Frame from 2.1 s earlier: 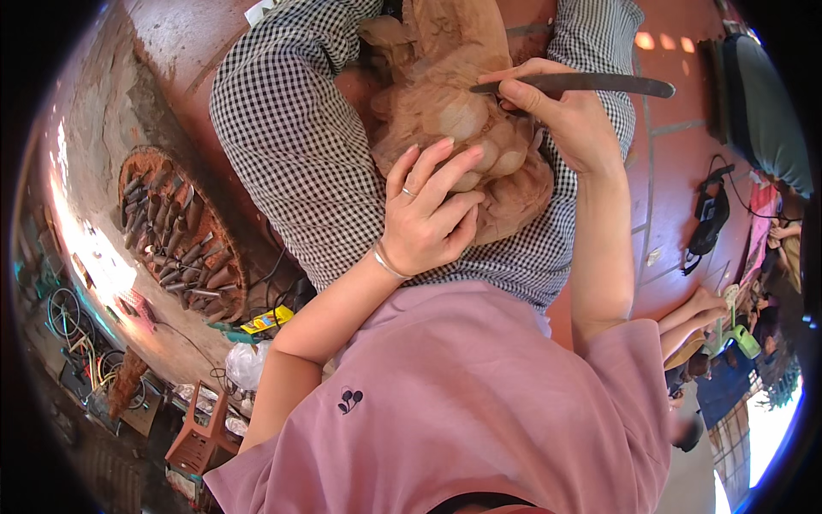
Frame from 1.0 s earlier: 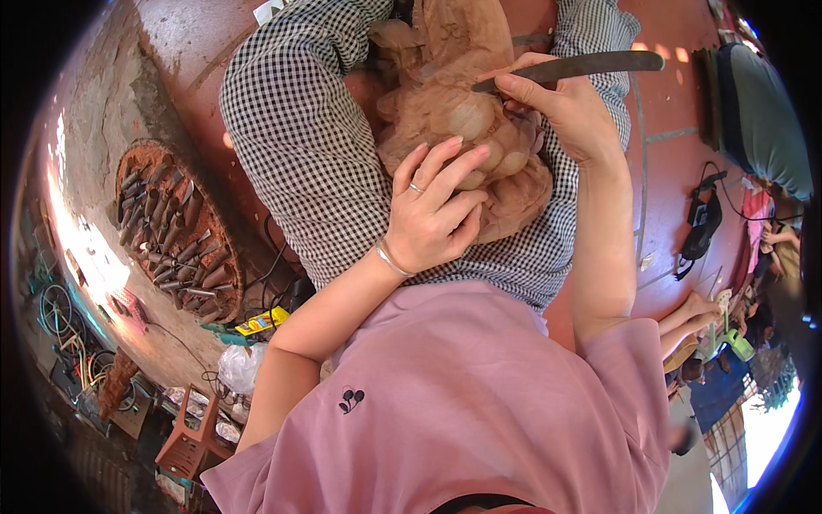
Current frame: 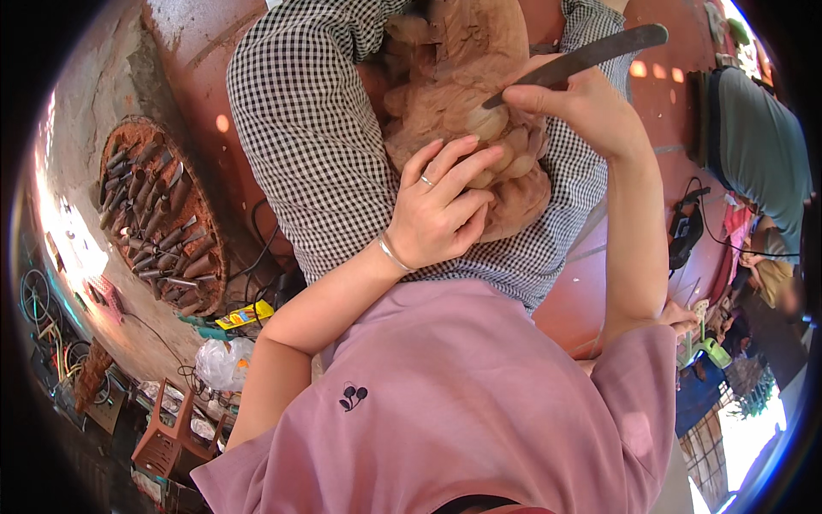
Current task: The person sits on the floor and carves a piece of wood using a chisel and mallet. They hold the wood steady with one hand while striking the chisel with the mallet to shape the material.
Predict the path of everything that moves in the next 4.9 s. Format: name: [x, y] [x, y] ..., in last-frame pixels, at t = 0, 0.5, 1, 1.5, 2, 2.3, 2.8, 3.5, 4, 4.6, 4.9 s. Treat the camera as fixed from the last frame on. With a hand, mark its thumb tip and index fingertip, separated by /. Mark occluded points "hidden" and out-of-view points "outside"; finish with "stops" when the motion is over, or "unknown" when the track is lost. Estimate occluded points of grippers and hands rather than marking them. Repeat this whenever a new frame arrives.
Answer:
long flat dark metal carving blade: [575, 62] [585, 71] [594, 149] [545, 156] [519, 172] [503, 163] [497, 159] hidden hidden [559, 150] [539, 175]
carved wooden figure statue: [465, 103] [472, 102] [489, 89] [472, 73] [474, 77] [474, 77] [473, 72] [479, 75] [481, 76] [471, 69] [469, 66]
left hand: [478, 203]/[484, 198] [467, 165]/[464, 133] [472, 109]/[468, 94] [455, 102]/[457, 81] [446, 119]/[455, 83] [442, 117]/[453, 84] [448, 116]/[456, 84] [441, 102]/[455, 83] [448, 109]/[459, 85] [445, 103]/[462, 83] [450, 105]/[468, 87]
right hand: [511, 96]/[518, 101] [521, 83]/[521, 88] [536, 109]/[532, 99] [497, 122]/[499, 114] [480, 140]/[490, 131] [472, 142]/[480, 135] [474, 138]/[482, 125] [473, 142]/[481, 135] [484, 136]/[489, 130] [497, 126]/[502, 120] [491, 138]/[502, 128]

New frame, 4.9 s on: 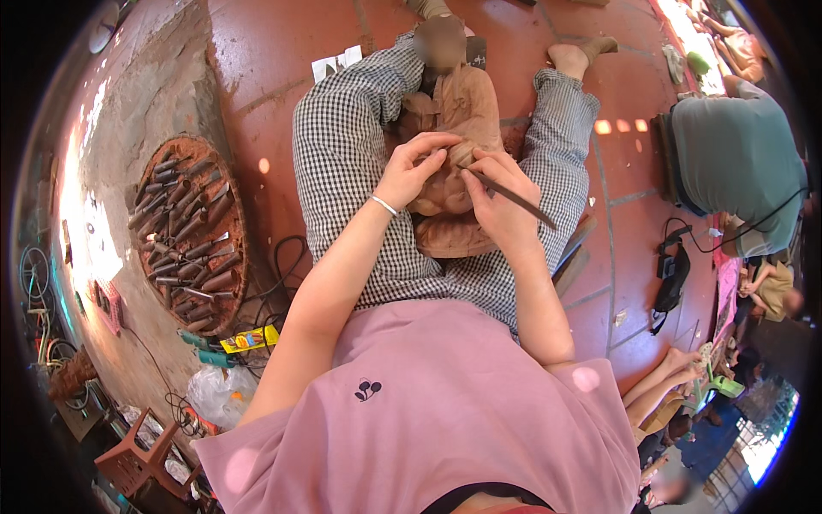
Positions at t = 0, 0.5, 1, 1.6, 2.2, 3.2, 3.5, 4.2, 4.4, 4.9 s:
long flat dark metal carving blade: [509, 194] [536, 170] [530, 217] [461, 226] [442, 218] [402, 228] [410, 213] [395, 220] [399, 221] [506, 197]
left hand: [444, 154]/[457, 141] [453, 159]/[458, 141] [444, 164]/[446, 137] [473, 221]/[472, 202] [448, 219]/[457, 200] [410, 221]/[425, 215] [413, 217]/[428, 207] [404, 217]/[420, 211] [411, 224]/[421, 211] [445, 196]/[446, 161]
right hand: [471, 170]/[479, 163] [483, 159]/[487, 158] [492, 175]/[495, 172] [462, 179]/[471, 166] [459, 189]/[463, 167] [436, 205]/[442, 180] [436, 201]/[446, 173] [426, 203]/[434, 181] [427, 203]/[434, 183] [472, 171]/[477, 165]

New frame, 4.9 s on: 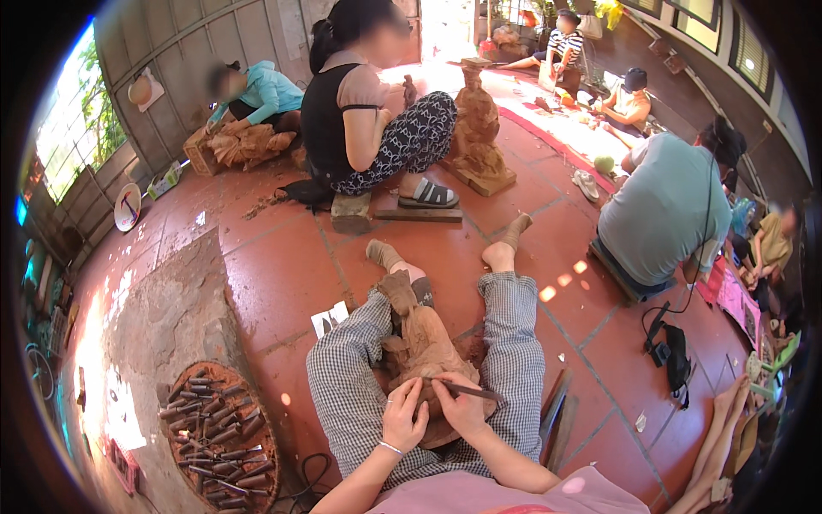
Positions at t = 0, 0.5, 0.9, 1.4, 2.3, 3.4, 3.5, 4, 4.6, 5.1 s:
long flat dark metal carving blade: [467, 391] [477, 393] [469, 397] [448, 397] hidden [439, 387] [442, 396] [479, 397] [463, 405] [459, 383]
right hand: [437, 381]/[440, 377] [441, 379]/[445, 377] [438, 382]/[441, 377] [430, 385]/[434, 383] [422, 388]/[424, 384] [426, 379]/[427, 376] [425, 379]/[427, 376] [442, 381]/[448, 378] [433, 390]/[436, 382] [431, 385]/[432, 378]

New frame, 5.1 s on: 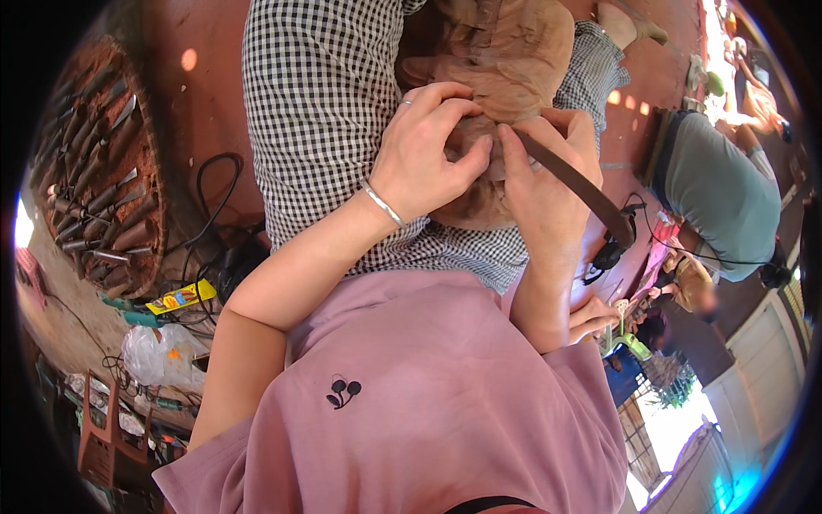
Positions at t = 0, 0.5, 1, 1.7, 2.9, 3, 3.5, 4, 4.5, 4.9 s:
long flat dark metal carving blade: [574, 180] [612, 187] [504, 173] [440, 110] [577, 157] [574, 174] [570, 176] [579, 184] [562, 210] [587, 191]
carved wooden figure statue: [498, 77] [494, 80] [504, 80] [492, 61] [506, 56] [502, 56] [506, 56] [511, 67] [497, 67] [496, 62]
left hand: [481, 142]/[473, 110] [480, 140]/[472, 109] [457, 132]/[456, 102] [425, 103]/[414, 84] [464, 86]/[468, 60] [459, 84]/[468, 58] [480, 80]/[488, 60] [493, 95]/[504, 75] [476, 46]/[472, 61] [478, 53]/[476, 65]
right hand: [516, 134]/[527, 127] [529, 137]/[541, 134] [501, 151]/[513, 136] [452, 113]/[464, 100] [545, 112]/[542, 114] [553, 117]/[546, 116] [554, 117]/[545, 114] [555, 120]/[547, 119] [524, 140]/[534, 142] [519, 139]/[535, 134]

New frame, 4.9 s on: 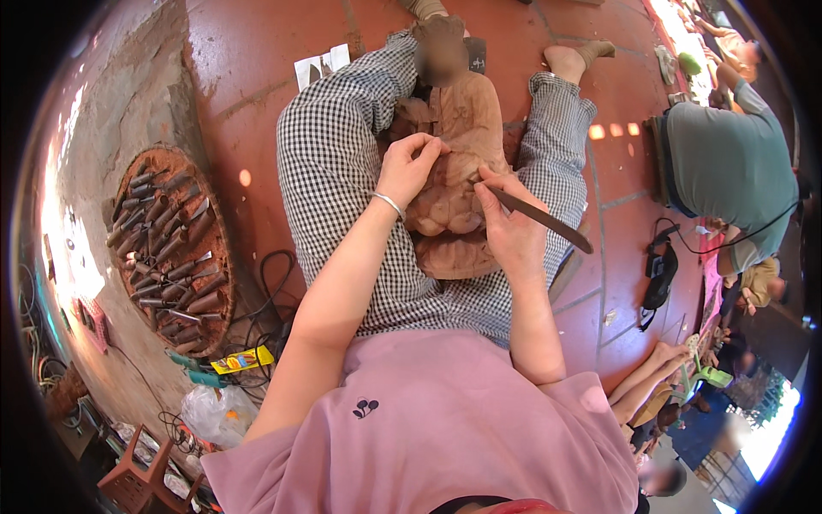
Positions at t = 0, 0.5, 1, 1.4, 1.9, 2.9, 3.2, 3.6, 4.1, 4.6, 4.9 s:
long flat dark metal carving blade: [537, 215] [491, 212] [560, 181] [585, 190] [343, 99] [317, 84] stops
left hand: [438, 142]/[443, 152] [438, 142]/[443, 150] [440, 141]/[445, 148] [455, 136]/[456, 137] [349, 119]/[353, 119] [327, 106]/[321, 102] [326, 100]/[321, 94] [313, 150]/[322, 144] [304, 165]/[303, 158] [263, 100]/[266, 89] [221, 272]/[226, 266]
right hand: [474, 196]/[485, 187] [476, 194]/[480, 187] [501, 171]/[499, 171] [516, 170]/[516, 170] [461, 172]/[462, 176] [494, 168]/[494, 174] [494, 165]/[495, 170] [511, 141]/[509, 154] [525, 136]/[526, 142] [577, 102]/[574, 102] [542, 153]/[531, 140]

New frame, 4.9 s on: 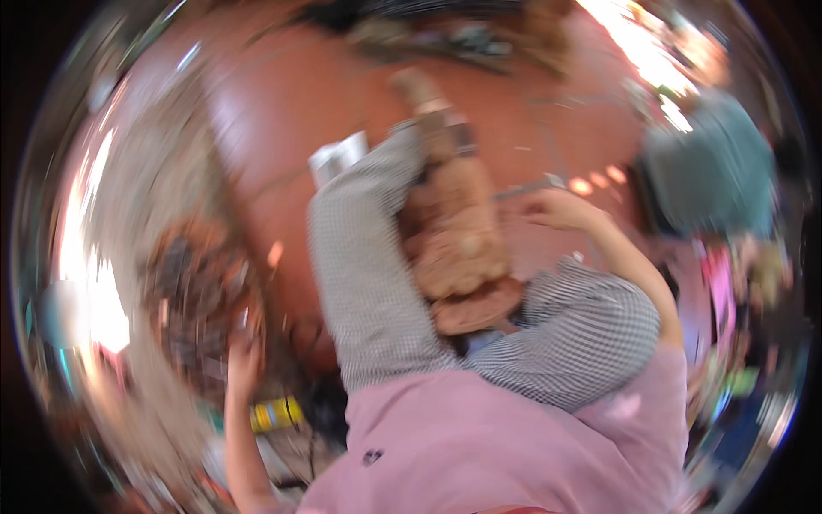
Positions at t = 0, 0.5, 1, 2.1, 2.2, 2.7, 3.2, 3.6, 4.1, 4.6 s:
left hand: [258, 343]/[262, 338] [296, 232]/[296, 227] [311, 204]/[309, 200] [306, 195]/[299, 190] [301, 198]/[294, 192] [267, 220]/[258, 216] [200, 343]/[191, 345] [198, 366]/[187, 370] [322, 158]/[320, 140] [337, 192]/[332, 192]
right hand: [526, 218]/[516, 208] [487, 234]/[484, 226] [478, 227]/[473, 222] [478, 226]/[471, 222] [477, 227]/[470, 223] [480, 229]/[471, 224] [513, 248]/[513, 245] [501, 269]/[501, 270] [506, 266]/[509, 276] [507, 266]/[508, 277]

